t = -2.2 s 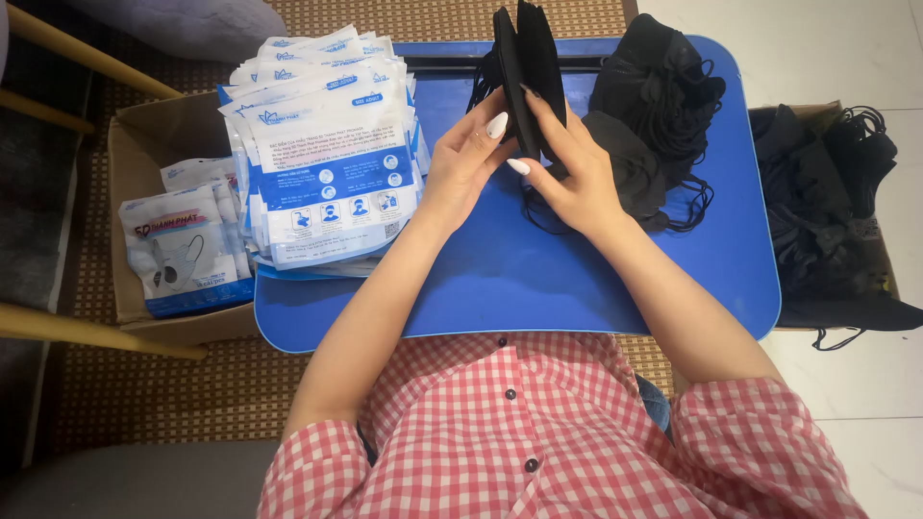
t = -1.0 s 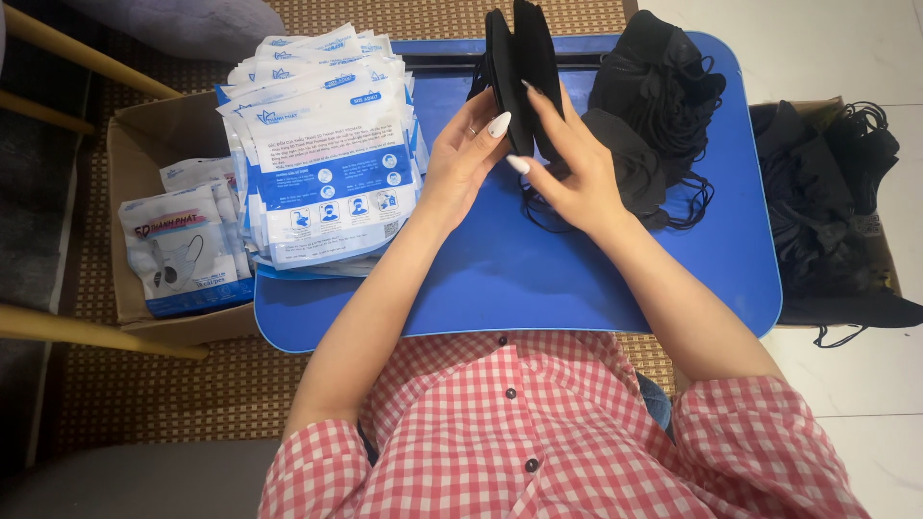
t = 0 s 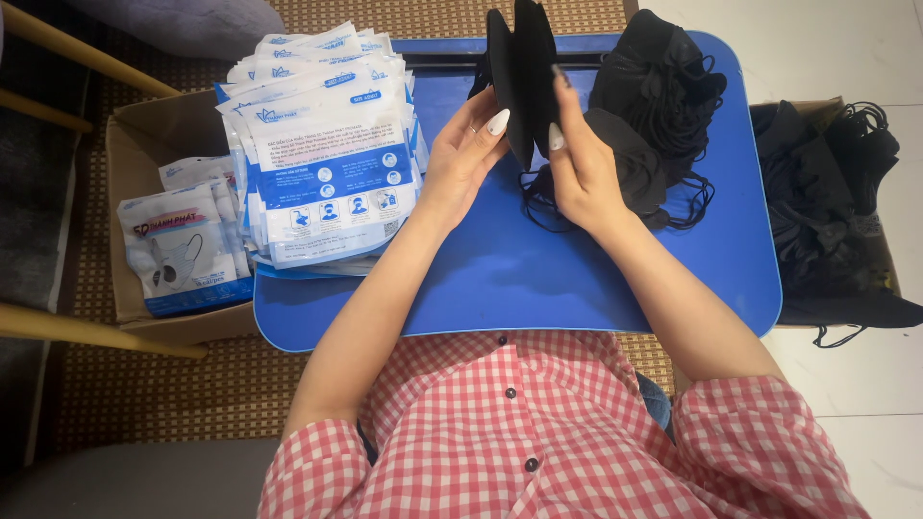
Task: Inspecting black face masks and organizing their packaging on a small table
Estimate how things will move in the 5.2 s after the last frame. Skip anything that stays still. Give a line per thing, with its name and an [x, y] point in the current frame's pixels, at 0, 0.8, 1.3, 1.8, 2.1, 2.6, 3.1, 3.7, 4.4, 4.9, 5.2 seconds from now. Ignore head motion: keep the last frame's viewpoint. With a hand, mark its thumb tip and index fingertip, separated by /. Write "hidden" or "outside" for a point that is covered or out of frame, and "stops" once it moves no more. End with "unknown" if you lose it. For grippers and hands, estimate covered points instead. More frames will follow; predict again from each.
stack of black face masks: [522, 78] [525, 74] [524, 74] [496, 96] [484, 92] [508, 92] [516, 101] [511, 103] [515, 124] [521, 120] [525, 110]
left hand: [501, 120]/[506, 84] [503, 122]/[512, 85] [494, 115]/[509, 86] [486, 109]/[488, 84] [461, 101]/[454, 71] [479, 129]/[467, 107] [483, 140]/[468, 103] [472, 143]/[471, 112] [477, 131]/[476, 93] [471, 140]/[477, 91] [492, 113]/[472, 84]
right hand: [557, 136]/[564, 81] [544, 139]/[541, 87] [520, 152]/[543, 86] [506, 174]/[497, 117] [545, 122]/[541, 127] [541, 122]/[542, 103] [554, 123]/[550, 108] [558, 128]/[545, 96] [550, 138]/[540, 104] [545, 132]/[566, 104] [555, 115]/[580, 99]

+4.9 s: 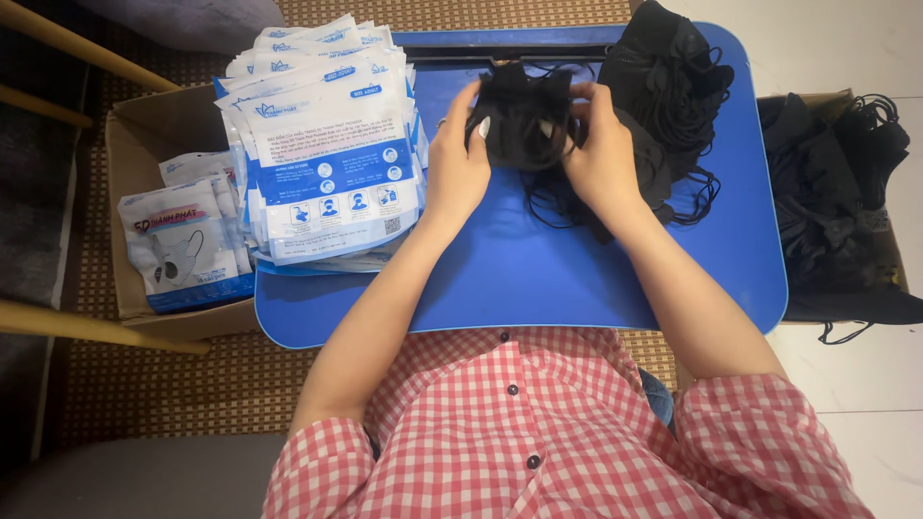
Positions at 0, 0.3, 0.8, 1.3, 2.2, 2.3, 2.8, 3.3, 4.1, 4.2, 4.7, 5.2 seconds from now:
stack of black face masks: [524, 112] [527, 103] [492, 79] [536, 61] [514, 76] [509, 73] [508, 81] [526, 82] stops
left hand: [473, 133]/[479, 82] [494, 105]/[474, 76] [488, 110]/[442, 60] [500, 113]/[455, 57] [513, 116]/[512, 82] [512, 118]/[518, 85] [490, 104]/[513, 85] [473, 104]/[500, 94] [475, 107]/[500, 96] [472, 106]/[498, 94] [492, 104]/[504, 82] [484, 105]/[504, 89]
right hand: [548, 125]/[570, 96] [559, 107]/[584, 91] [551, 121]/[557, 87] [554, 119]/[554, 102] [526, 137]/[529, 83] [528, 137]/[528, 88] [535, 131]/[533, 86] [567, 102]/[599, 39] [573, 95]/[579, 42] [568, 99]/[613, 30] [512, 156]/[558, 59] [557, 113]/[574, 47]

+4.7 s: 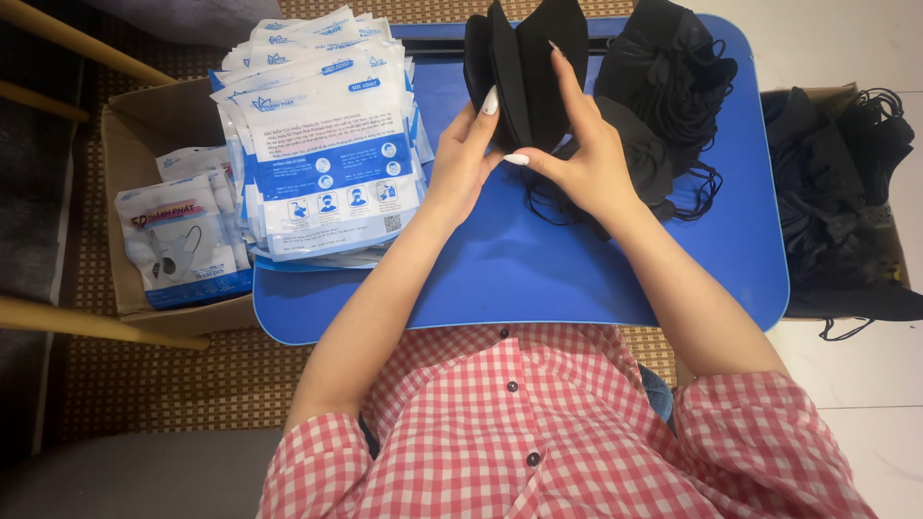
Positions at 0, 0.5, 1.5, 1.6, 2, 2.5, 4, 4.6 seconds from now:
left hand: [492, 99]/[504, 76] [484, 100]/[504, 84] [489, 99]/[507, 83] [489, 100]/[508, 83] [493, 104]/[511, 85] [493, 105]/[508, 83] [482, 95]/[502, 90] [475, 93]/[501, 105]
right hand: [512, 152]/[558, 52] [557, 109]/[575, 40] [547, 122]/[553, 58] [557, 111]/[569, 44] [519, 138]/[546, 60] [535, 129]/[547, 61] [566, 133]/[539, 72] [551, 124]/[578, 51]

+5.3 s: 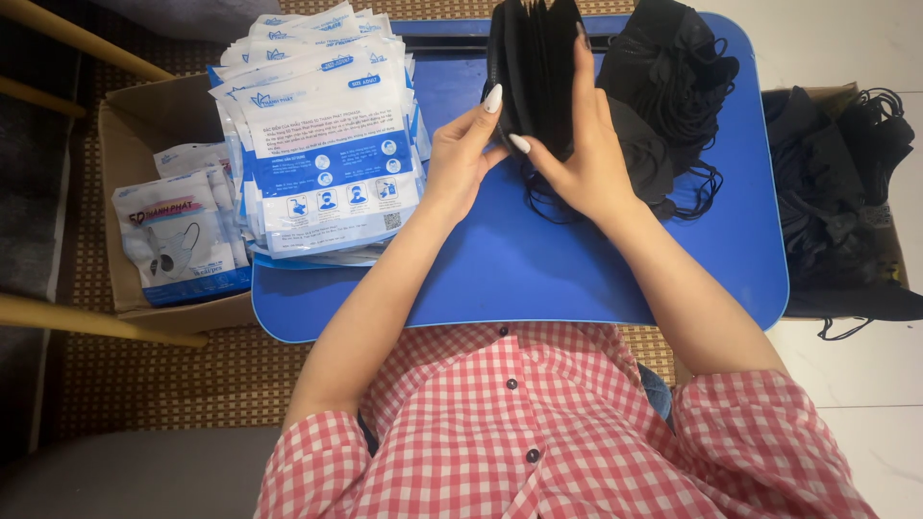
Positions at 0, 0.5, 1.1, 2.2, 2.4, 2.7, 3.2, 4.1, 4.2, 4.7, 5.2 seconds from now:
stack of black face masks: [534, 75] [523, 76] [525, 73] [523, 77] [521, 78] [521, 75] [520, 75] [496, 76] [511, 88] [524, 114] [529, 135]
left hand: [496, 98]/[516, 94] [486, 92]/[505, 95] [502, 102]/[507, 87] [504, 103]/[508, 87] [501, 102]/[508, 86] [502, 103]/[507, 88] [503, 103]/[508, 86] [479, 97]/[470, 56] [492, 110]/[484, 83] [473, 142]/[476, 110] [497, 142]/[496, 116]
right hand: [519, 136]/[583, 45] [542, 126]/[526, 84] [523, 138]/[528, 82] [518, 143]/[535, 73] [548, 128]/[545, 68] [524, 138]/[533, 74] [522, 140]/[536, 71] [525, 131]/[533, 105] [532, 120]/[539, 106] [548, 134]/[558, 108] [572, 146]/[563, 119]

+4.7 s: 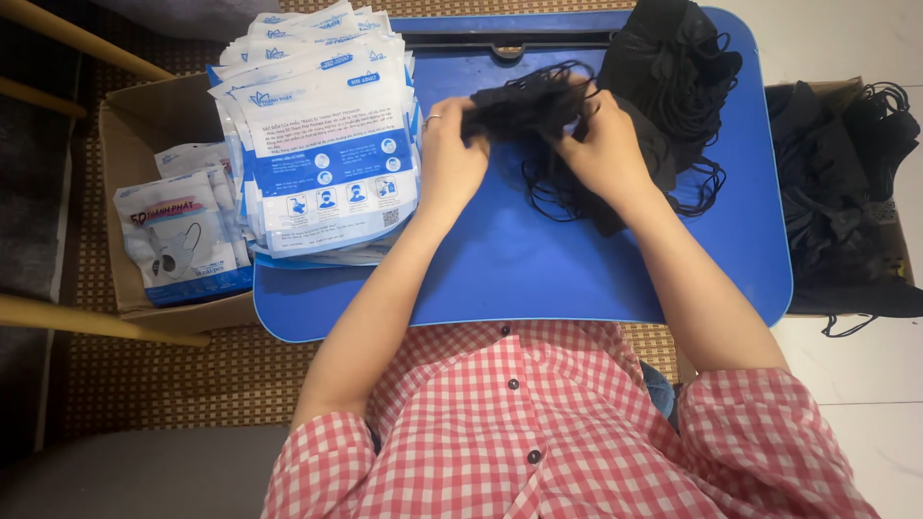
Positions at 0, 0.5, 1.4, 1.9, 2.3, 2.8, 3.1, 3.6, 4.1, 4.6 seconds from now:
stack of black face masks: [525, 110] [530, 131] [504, 76] [516, 100] [545, 76] [560, 71] [559, 71] [562, 70] [573, 56] [615, 45]
white and blue mask pouch: [326, 153] [326, 153] [326, 153] [326, 153] [326, 153] [326, 153] [328, 152] [335, 143] [366, 48] [442, 61]
left hand: [473, 139]/[476, 106] [498, 138]/[496, 112] [480, 90]/[472, 64] [499, 107]/[495, 99] [423, 109]/[418, 72] [315, 119]/[298, 76] [310, 116]/[291, 93] [274, 95]/[281, 98] [396, 126]/[389, 125] [463, 148]/[481, 133]
right hand: [549, 130]/[559, 104] [573, 142]/[564, 115] [549, 101]/[522, 131] [537, 146]/[539, 79] [542, 113]/[539, 112] [557, 99]/[558, 68] [558, 97]/[559, 67] [558, 97]/[558, 69] [569, 84]/[557, 82] [623, 57]/[592, 62]

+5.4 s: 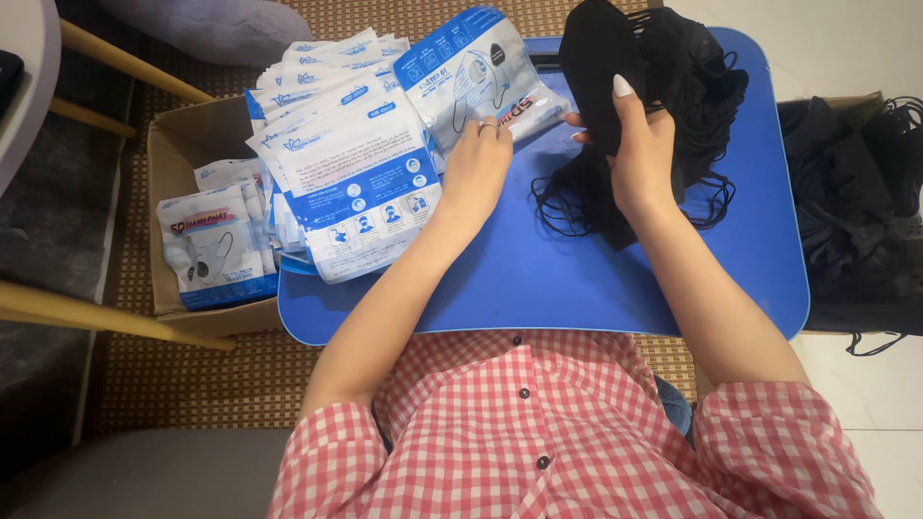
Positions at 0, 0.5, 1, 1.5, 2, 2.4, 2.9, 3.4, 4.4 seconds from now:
stack of black face masks: [609, 72] [662, 62] [651, 63] [616, 73] [552, 97] [537, 110] [559, 104] [572, 109] hidden
white and blue mask pouch: [476, 84] [508, 88] [530, 96] [502, 87] [484, 66] [489, 50] [497, 73] [534, 85] [550, 78]
left hand: [482, 154]/[497, 136] [497, 124]/[505, 116] [476, 154]/[498, 119] [496, 149]/[508, 137] [502, 115]/[499, 115] [483, 110]/[481, 115] [516, 129]/[510, 125] [560, 158]/[557, 163] [524, 129]/[561, 90]
right hand: [619, 80]/[586, 90] [677, 65]/[630, 78] [665, 65]/[628, 70] [627, 77]/[597, 83] [560, 121]/[539, 124] [543, 136]/[538, 125] [554, 126]/[563, 108] [566, 139]/[563, 126] [570, 142]/[556, 138]

